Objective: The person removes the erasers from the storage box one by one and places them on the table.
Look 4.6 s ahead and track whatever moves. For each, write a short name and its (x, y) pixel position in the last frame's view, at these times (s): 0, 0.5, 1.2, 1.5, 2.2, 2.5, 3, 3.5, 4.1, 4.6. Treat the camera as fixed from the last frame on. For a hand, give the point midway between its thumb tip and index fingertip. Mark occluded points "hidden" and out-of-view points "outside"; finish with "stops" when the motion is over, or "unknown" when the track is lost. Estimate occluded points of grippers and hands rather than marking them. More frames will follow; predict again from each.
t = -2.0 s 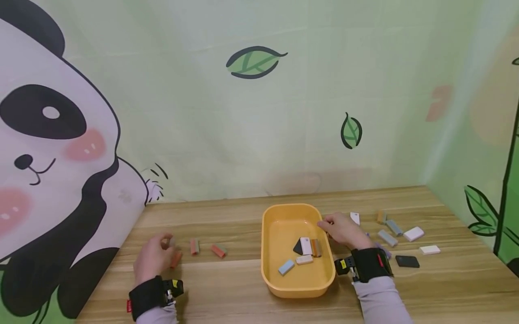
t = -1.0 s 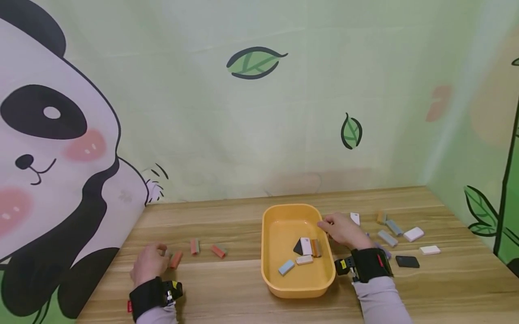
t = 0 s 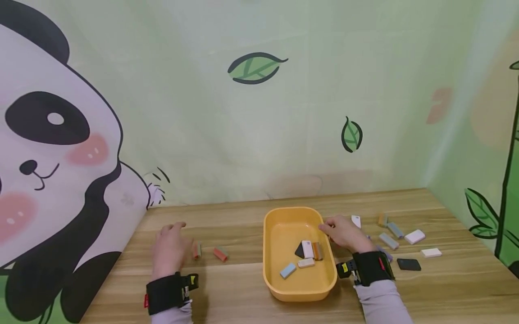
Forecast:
light blue eraser: (288, 270) (288, 270) hidden hidden (226, 254) (209, 265) (200, 276) (196, 280) stops
left hand: (193, 225) (269, 232) (289, 257) (289, 260) (233, 249) (217, 258) (206, 269) (208, 263) (236, 244) (273, 236)

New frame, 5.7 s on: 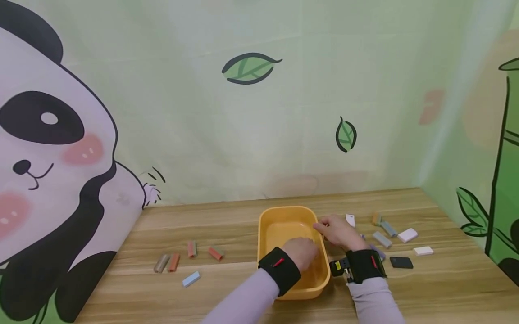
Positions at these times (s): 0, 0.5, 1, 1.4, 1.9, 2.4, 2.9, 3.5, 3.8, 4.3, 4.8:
narrow white eraser: hidden hidden hidden (288, 230) (235, 218) (224, 228) hidden hidden hidden (218, 240) (218, 240)

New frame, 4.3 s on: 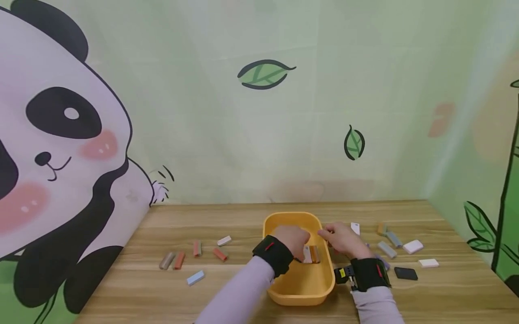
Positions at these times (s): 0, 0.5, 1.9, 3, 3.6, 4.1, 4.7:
wide white eraser: (307, 255) hidden hidden (216, 217) (212, 227) (209, 236) (209, 236)
left hand: (296, 244) (301, 246) (301, 250) (219, 216) unknown

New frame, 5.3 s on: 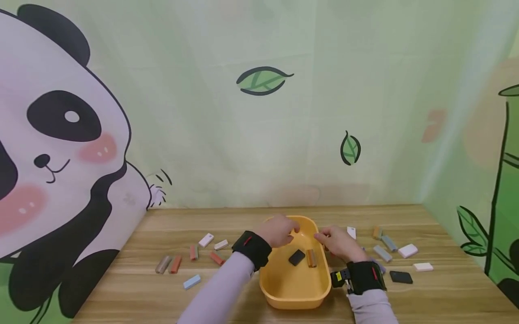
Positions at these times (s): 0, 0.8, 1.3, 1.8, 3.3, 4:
black eraser: (297, 257) (299, 252) (300, 248) (266, 221) (229, 270) (228, 270)

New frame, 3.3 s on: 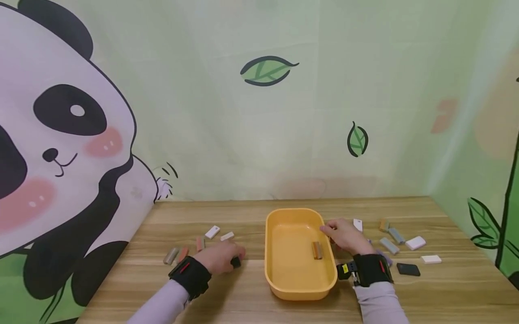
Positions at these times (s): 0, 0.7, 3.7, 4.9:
orange and gray eraser: (318, 250) (318, 250) hidden (220, 257)
left hand: (234, 256) (238, 253) (305, 242) (223, 254)

